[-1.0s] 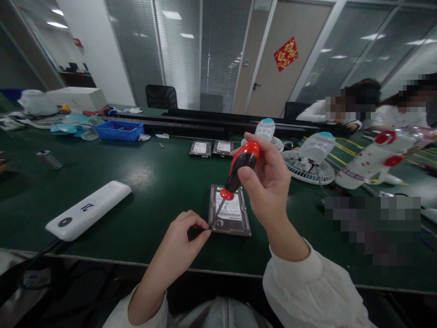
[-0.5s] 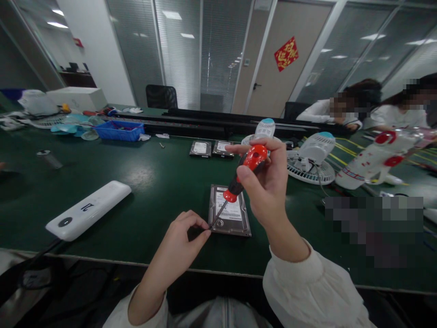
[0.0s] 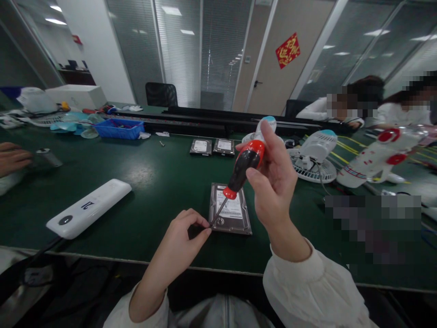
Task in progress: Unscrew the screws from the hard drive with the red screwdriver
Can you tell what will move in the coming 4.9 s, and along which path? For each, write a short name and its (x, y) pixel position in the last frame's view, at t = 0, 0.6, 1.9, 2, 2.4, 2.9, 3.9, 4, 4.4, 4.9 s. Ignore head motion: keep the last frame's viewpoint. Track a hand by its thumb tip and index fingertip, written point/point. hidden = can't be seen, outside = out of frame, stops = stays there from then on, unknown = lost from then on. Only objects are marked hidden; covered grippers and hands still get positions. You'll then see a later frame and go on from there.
right hand: (245, 169)/(257, 128) (247, 164)/(253, 142) (251, 160)/(252, 132) (256, 161)/(255, 133) (243, 161)/(249, 139) (239, 163)/(245, 135) (239, 166)/(244, 134) (245, 166)/(246, 131) (240, 165)/(249, 130) (234, 169)/(246, 132)

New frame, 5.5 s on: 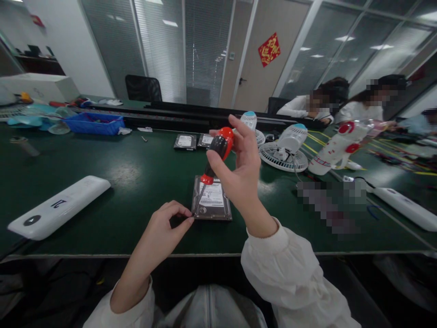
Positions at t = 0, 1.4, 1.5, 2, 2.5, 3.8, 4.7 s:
red and black screwdriver: (212, 166) (221, 169) (218, 167) (216, 166) stops
right hand: (211, 153)/(225, 121) (216, 150)/(226, 127) (217, 150)/(224, 125) (225, 149)/(222, 118) (216, 151)/(223, 116) stops

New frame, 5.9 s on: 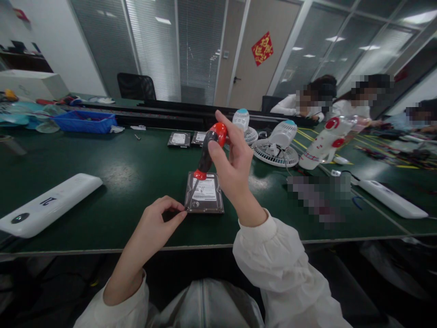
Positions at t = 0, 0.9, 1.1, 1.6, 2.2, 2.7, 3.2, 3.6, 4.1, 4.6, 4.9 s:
right hand: (210, 142)/(211, 112) (202, 144)/(210, 118) (212, 142)/(213, 112) (210, 142)/(218, 120) (213, 143)/(212, 115) (214, 144)/(216, 122) (212, 144)/(211, 119) (210, 145)/(208, 115) (217, 142)/(210, 114) (218, 141)/(215, 113) (201, 145)/(215, 122)

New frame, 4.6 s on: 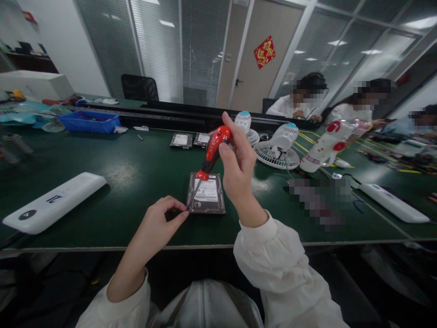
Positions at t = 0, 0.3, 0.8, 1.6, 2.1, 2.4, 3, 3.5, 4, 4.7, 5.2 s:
right hand: (222, 143)/(219, 117) (206, 147)/(219, 125) (204, 148)/(213, 119) (208, 148)/(211, 114) (213, 145)/(216, 111) (204, 147)/(220, 110) (213, 145)/(214, 114) (213, 145)/(218, 112) (216, 145)/(220, 127) (208, 146)/(216, 123) (208, 145)/(214, 119)

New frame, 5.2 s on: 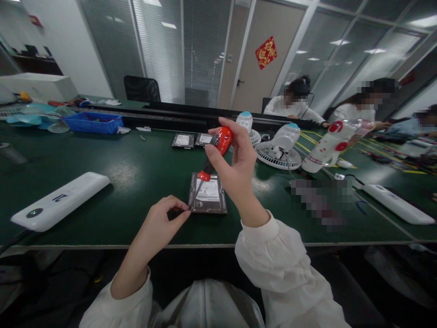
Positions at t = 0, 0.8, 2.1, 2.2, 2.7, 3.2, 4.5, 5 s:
red and black screwdriver: (211, 161) (224, 159) (245, 194) (243, 195) (243, 201) stops
left hand: (189, 210)/(188, 212) (188, 210)/(188, 213) (188, 210)/(187, 213) (187, 210)/(187, 213) (186, 211)/(187, 214) (187, 211)/(187, 213) (180, 196)/(194, 193) (178, 198)/(194, 193)
right hand: (210, 146)/(216, 120) (228, 136)/(240, 114) (239, 210)/(240, 208) (238, 205)/(239, 202) (247, 166)/(250, 163) (244, 170)/(247, 164) (191, 190)/(192, 192) (192, 188)/(190, 192)

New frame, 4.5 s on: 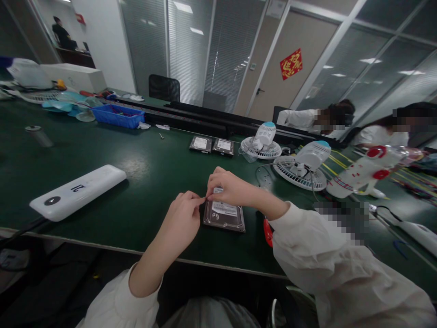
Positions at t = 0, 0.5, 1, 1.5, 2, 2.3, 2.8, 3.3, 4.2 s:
red and black screwdriver: (267, 228) (267, 228) (267, 228) (267, 228) (272, 220) (325, 174) (265, 150) (255, 157) (244, 161)
left hand: (195, 204)/(209, 202) (193, 205)/(209, 202) (193, 205)/(208, 202) (196, 202)/(205, 195) (195, 201)/(199, 188) (196, 202)/(197, 189) (195, 203)/(198, 191) (196, 206)/(201, 189) (197, 208)/(204, 191)
right hand: (208, 199)/(208, 201) (208, 197)/(206, 201) (208, 198)/(206, 200) (274, 205)/(254, 204) (276, 230)/(262, 219) (330, 163)/(371, 150) (271, 127)/(285, 138) (249, 142)/(274, 133) (236, 151)/(261, 134)

